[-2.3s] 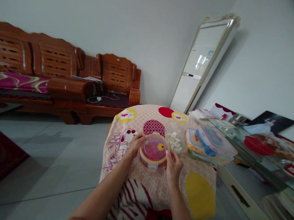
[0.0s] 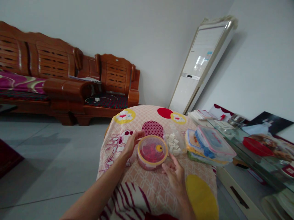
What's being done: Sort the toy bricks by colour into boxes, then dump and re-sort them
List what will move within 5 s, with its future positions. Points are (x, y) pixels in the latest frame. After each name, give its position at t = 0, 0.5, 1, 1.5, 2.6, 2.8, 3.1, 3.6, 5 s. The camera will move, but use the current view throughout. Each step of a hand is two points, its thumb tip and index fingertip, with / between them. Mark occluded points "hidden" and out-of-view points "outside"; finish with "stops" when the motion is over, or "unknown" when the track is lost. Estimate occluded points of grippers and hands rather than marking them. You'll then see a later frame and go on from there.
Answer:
round clear plastic tub: (152, 156) (153, 155) (162, 145) (167, 137) (167, 136) (167, 136) (167, 136) (167, 135) (162, 137)
round orange-rimmed lid: (153, 150) (153, 150) (162, 141) (167, 133) (167, 134) (167, 134) (166, 134) (167, 135) (160, 138)
red toy bricks: (152, 154) (152, 153) (161, 144) (167, 136) (167, 136) (166, 136) (166, 136) (166, 136) (161, 137)
clear rectangular plastic box: (174, 144) (172, 134) (172, 127) (172, 122) (176, 119) stops
clear rectangular lid: (175, 141) (172, 132) (172, 125) (173, 120) (175, 118) stops
white toy bricks: (174, 144) (172, 134) (172, 127) (173, 121) (176, 119) stops
left hand: (136, 131)/(145, 133) (146, 141)/(148, 139) (154, 132)/(156, 131) (160, 125)/(162, 126) (159, 127)/(154, 131) (159, 128)/(153, 130) (159, 129)/(154, 129) (158, 130)/(154, 128) (164, 122)/(160, 126)
right hand: (164, 164)/(170, 154) (173, 146)/(174, 140) (175, 138)/(178, 132) (176, 140)/(176, 134) (175, 142)/(175, 135) (175, 142)/(175, 135) (179, 141)/(176, 136) (179, 138)/(176, 137) (172, 141)/(174, 140)

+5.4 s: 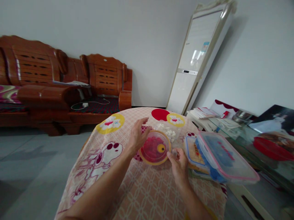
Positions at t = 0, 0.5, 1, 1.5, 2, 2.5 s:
round orange-rimmed lid: (155, 148) (155, 144) (157, 143) (157, 140) (146, 127) (138, 106)
left hand: (149, 127)/(149, 121) (147, 148)/(142, 154) (148, 141)/(143, 149) (145, 135)/(144, 137) (133, 127)/(131, 131) (137, 117)/(138, 115)
right hand: (169, 152)/(172, 153) (168, 150)/(167, 158) (168, 151)/(167, 158) (170, 149)/(167, 156) (167, 152)/(163, 149) (164, 155)/(161, 151)

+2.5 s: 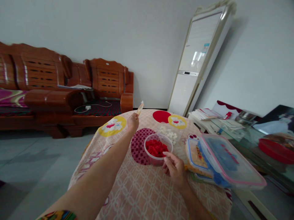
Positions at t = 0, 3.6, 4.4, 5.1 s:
round clear plastic tub: (158, 150) (169, 131) (177, 125) (172, 127)
round orange-rimmed lid: (140, 109) (143, 121) stops
clear rectangular plastic box: (168, 134) hidden (152, 130) (153, 131)
clear rectangular lid: (169, 131) hidden (153, 127) (153, 128)
white toy bricks: (168, 134) hidden (152, 131) (153, 132)
right hand: (166, 158)/(163, 154) (175, 150)/(175, 146) (174, 133)/(177, 131) (163, 139)/(161, 132)

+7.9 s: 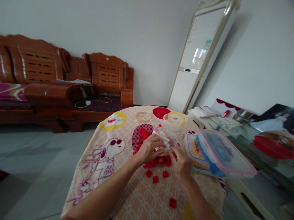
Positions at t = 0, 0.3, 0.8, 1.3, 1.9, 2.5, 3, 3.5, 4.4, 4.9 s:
clear rectangular plastic box: (164, 141) (163, 142) (160, 144) (157, 143) (156, 143) (155, 144) (154, 150) stops
clear rectangular lid: (164, 138) (164, 138) (161, 140) (158, 139) (157, 140) (155, 142) (154, 148) stops
white toy bricks: (163, 142) (163, 143) (159, 146) (157, 145) (156, 142) (155, 143) (154, 149) (154, 150) (153, 148) (153, 151)
left hand: (167, 151)/(167, 148) (166, 152)/(165, 150) (155, 135)/(157, 130) (144, 132)/(143, 134) (142, 137)/(138, 140) (145, 131)/(146, 131) (150, 131)/(149, 131) (150, 131)/(150, 130) (149, 130)/(150, 128) (146, 131)/(148, 130)
right hand: (171, 151)/(170, 149) (170, 152)/(167, 149) (169, 153)/(165, 151) (171, 148)/(170, 143) (169, 148)/(171, 147) (168, 150)/(170, 148) (173, 142)/(171, 145) (173, 148)/(173, 152) (172, 148)/(172, 148) (171, 145)/(170, 144)

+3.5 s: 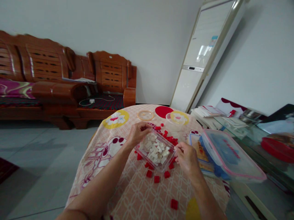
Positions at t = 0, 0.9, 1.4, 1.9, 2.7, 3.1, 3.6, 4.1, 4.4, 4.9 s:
clear rectangular lid: (156, 149) (156, 146) (155, 148) (155, 146) (156, 147) (157, 146) (136, 108) hidden hidden hidden
left hand: (152, 130)/(152, 129) (151, 129)/(152, 127) (147, 130)/(150, 129) (147, 128)/(148, 128) (147, 126)/(148, 127) (151, 130)/(149, 130) (132, 108)/(131, 107) (146, 123)/(149, 120) (149, 121)/(151, 117) (145, 142)/(153, 127)
right hand: (176, 147)/(175, 152) (175, 148)/(174, 148) (173, 145)/(172, 144) (172, 144)/(171, 143) (170, 149)/(168, 147) (173, 149)/(171, 148) (173, 149)/(171, 146) (172, 148)/(171, 145) (172, 147)/(172, 144) (172, 148)/(172, 152)

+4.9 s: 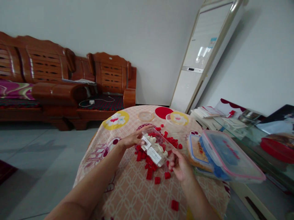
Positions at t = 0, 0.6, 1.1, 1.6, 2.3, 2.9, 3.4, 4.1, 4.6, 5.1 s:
round clear plastic tub: (175, 123) (175, 123) (175, 123) (175, 123) (175, 123) (175, 123) (175, 123) (171, 120) (166, 117) (166, 117)
clear rectangular plastic box: (155, 148) (159, 136) (160, 134) (158, 135) (158, 141) (183, 115) (193, 125) (192, 125) (191, 127) (183, 122)
white toy bricks: (154, 149) (158, 137) (160, 137) (164, 135) stops
left hand: (145, 144)/(154, 128) (153, 120)/(153, 129) (153, 117)/(155, 127) (148, 115)/(152, 119) (150, 132)/(159, 121) (177, 113)/(170, 103) (196, 132)/(191, 119) (176, 124)/(180, 119) (185, 130)/(190, 127) (186, 131)/(184, 128)
right hand: (172, 148)/(173, 153) (173, 145)/(171, 140) (172, 147)/(171, 148) (173, 148)/(172, 147) (173, 155)/(173, 150) (166, 161)/(169, 147) (165, 158)/(162, 157) (164, 162)/(160, 158) (162, 161)/(159, 158) (162, 162)/(158, 160)

